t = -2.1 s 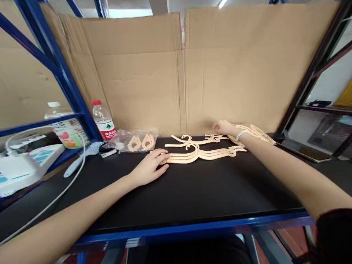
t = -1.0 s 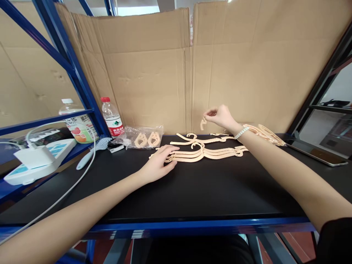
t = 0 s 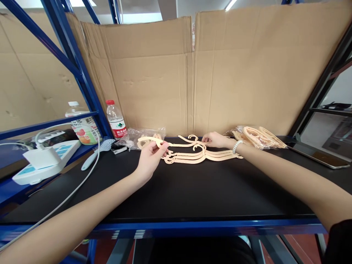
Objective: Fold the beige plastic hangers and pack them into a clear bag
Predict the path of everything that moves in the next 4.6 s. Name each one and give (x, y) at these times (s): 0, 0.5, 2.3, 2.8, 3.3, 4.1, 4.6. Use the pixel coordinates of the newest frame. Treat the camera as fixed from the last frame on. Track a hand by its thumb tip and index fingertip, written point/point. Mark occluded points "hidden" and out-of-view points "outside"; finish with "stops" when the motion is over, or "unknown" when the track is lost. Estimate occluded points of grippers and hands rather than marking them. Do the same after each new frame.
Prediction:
beige plastic hanger end piece: (154, 140) (156, 142) (164, 147) (167, 148) (167, 148) (163, 149) (160, 154)
beige folding plastic hanger: (198, 144) (200, 129) (226, 147) (225, 151) (223, 154) (221, 156) (222, 150)
left hand: (170, 143)/(167, 147) (172, 146)/(171, 147) (178, 155)/(176, 156) (181, 160)/(177, 160) (179, 163)/(176, 162) (180, 162)/(173, 160) (182, 159)/(174, 158)
right hand: (204, 144)/(203, 144) (210, 134)/(208, 134) (221, 149)/(231, 158) (221, 156)/(224, 161) (220, 159)/(220, 163) (219, 159)/(218, 168) (220, 152)/(218, 156)

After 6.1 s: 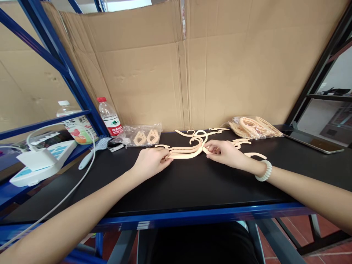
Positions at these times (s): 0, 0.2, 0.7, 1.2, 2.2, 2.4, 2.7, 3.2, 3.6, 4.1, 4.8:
left hand: (169, 157)/(166, 160) (169, 158)/(166, 161) (185, 176)/(187, 166) (187, 177)/(188, 164) (185, 171)/(182, 152) (186, 171)/(183, 152) (186, 171)/(182, 151) (180, 162)/(176, 142) (176, 158)/(174, 145) (174, 156)/(174, 145) (165, 148)/(168, 141)
right hand: (207, 155)/(204, 150) (209, 157)/(205, 156) (214, 154)/(209, 155) (215, 152)/(210, 153) (205, 155)/(209, 142) (205, 154)/(208, 141) (206, 155)/(209, 141) (206, 155)/(210, 141) (206, 155)/(210, 141) (206, 155)/(210, 141) (233, 124)/(230, 125)

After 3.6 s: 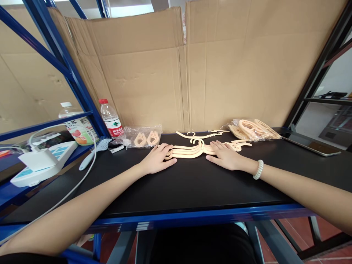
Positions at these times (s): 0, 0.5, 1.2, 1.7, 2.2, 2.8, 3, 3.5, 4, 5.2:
beige plastic hanger end piece: (218, 131) (218, 131) (218, 131) (218, 131) (211, 125) (201, 117) (181, 128) (162, 146) (163, 146) (158, 152)
beige folding plastic hanger: (194, 137) (194, 137) (194, 137) (194, 137) (194, 137) (194, 137) (194, 137) (194, 137) (193, 137) (201, 133)
left hand: (176, 159)/(174, 146) (174, 157)/(174, 146) (165, 149)/(168, 142) (168, 152)/(172, 147) (171, 158)/(176, 148) (173, 157)/(179, 148) (178, 156)/(179, 145) (174, 146)/(175, 153) (175, 148)/(173, 157) (176, 152)/(173, 150)
right hand: (206, 157)/(210, 143) (205, 156)/(209, 143) (232, 126)/(229, 127) (225, 130)/(220, 129) (212, 131)/(208, 131) (204, 117)/(201, 117) (187, 129)/(188, 127) (172, 148)/(176, 141) (198, 134)/(198, 136) (202, 133)/(205, 135)

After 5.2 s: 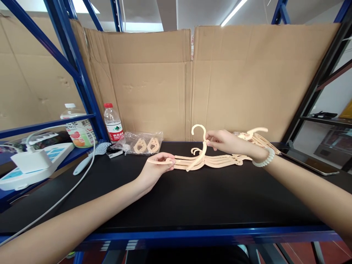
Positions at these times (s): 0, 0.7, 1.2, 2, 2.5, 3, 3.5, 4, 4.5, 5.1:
beige plastic hanger end piece: (162, 161) (166, 153) (167, 157) (167, 158) (162, 157) (161, 157) (159, 160) (152, 154) (153, 160) (154, 167)
beige folding plastic hanger: (205, 144) (220, 156) (224, 157) (223, 165) (220, 167) (220, 162) (219, 154) (212, 153) (204, 165) (203, 167)
left hand: (178, 162)/(175, 160) (178, 160)/(176, 161) (181, 169)/(178, 169) (181, 177)/(172, 173) (180, 169)/(170, 169) (180, 171)/(170, 170) (180, 166)/(174, 167) (147, 146)/(144, 148) (174, 173)/(174, 175) (184, 180)/(187, 163)
right hand: (206, 144)/(208, 146) (218, 159)/(218, 166) (220, 161)/(215, 162) (217, 170)/(215, 173) (214, 170)/(212, 177) (213, 165)/(212, 172) (213, 154)/(213, 160) (208, 153)/(212, 160) (204, 164)/(203, 153) (207, 172)/(209, 157)

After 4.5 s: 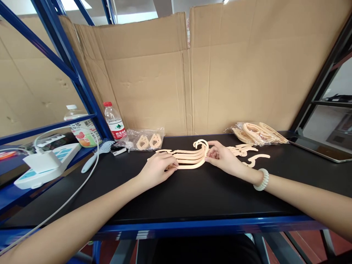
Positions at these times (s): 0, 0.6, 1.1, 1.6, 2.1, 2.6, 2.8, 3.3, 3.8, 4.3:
beige plastic hanger end piece: (154, 155) (155, 162) (158, 158) (158, 158) (157, 160) (157, 160) (157, 160) (157, 160) (157, 160) hidden
left hand: (176, 167)/(177, 169) (187, 173)/(189, 156) (189, 167)/(189, 152) (188, 169)/(192, 152) (184, 165)/(192, 151) (182, 161)/(190, 151) (182, 162)/(191, 153) (174, 151)/(179, 145) (164, 141)/(167, 139) (176, 160)/(178, 160)
right hand: (206, 157)/(205, 146) (209, 164)/(211, 149) (209, 158)/(210, 145) (210, 157)/(210, 143) (229, 130)/(223, 130) (243, 123)/(238, 128) (242, 129)/(236, 132) (248, 121)/(243, 129) (249, 122)/(245, 126) (246, 141)/(243, 144)

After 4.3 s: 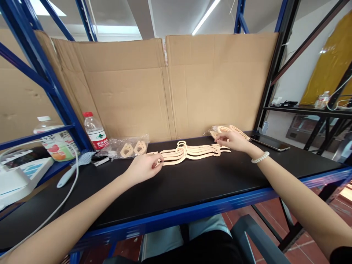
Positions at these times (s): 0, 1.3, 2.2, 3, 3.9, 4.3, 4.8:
beige plastic hanger end piece: hidden (141, 166) (142, 146) (139, 145) (158, 152) (174, 161) (172, 161)
beige folding plastic hanger: (186, 156) (186, 158) (189, 164) (184, 164) (187, 151) (185, 167) (180, 164)
left hand: (161, 163)/(162, 163) (165, 167)/(170, 165) (167, 163)/(166, 161) (168, 165)/(163, 160) (163, 153)/(162, 148) (178, 150)/(177, 149) (177, 150)/(176, 149)
right hand: (218, 142)/(216, 144) (209, 157)/(209, 160) (209, 152)/(208, 149) (207, 153)/(205, 151) (211, 146)/(211, 146) (186, 148)/(188, 152) (178, 158)/(182, 162)

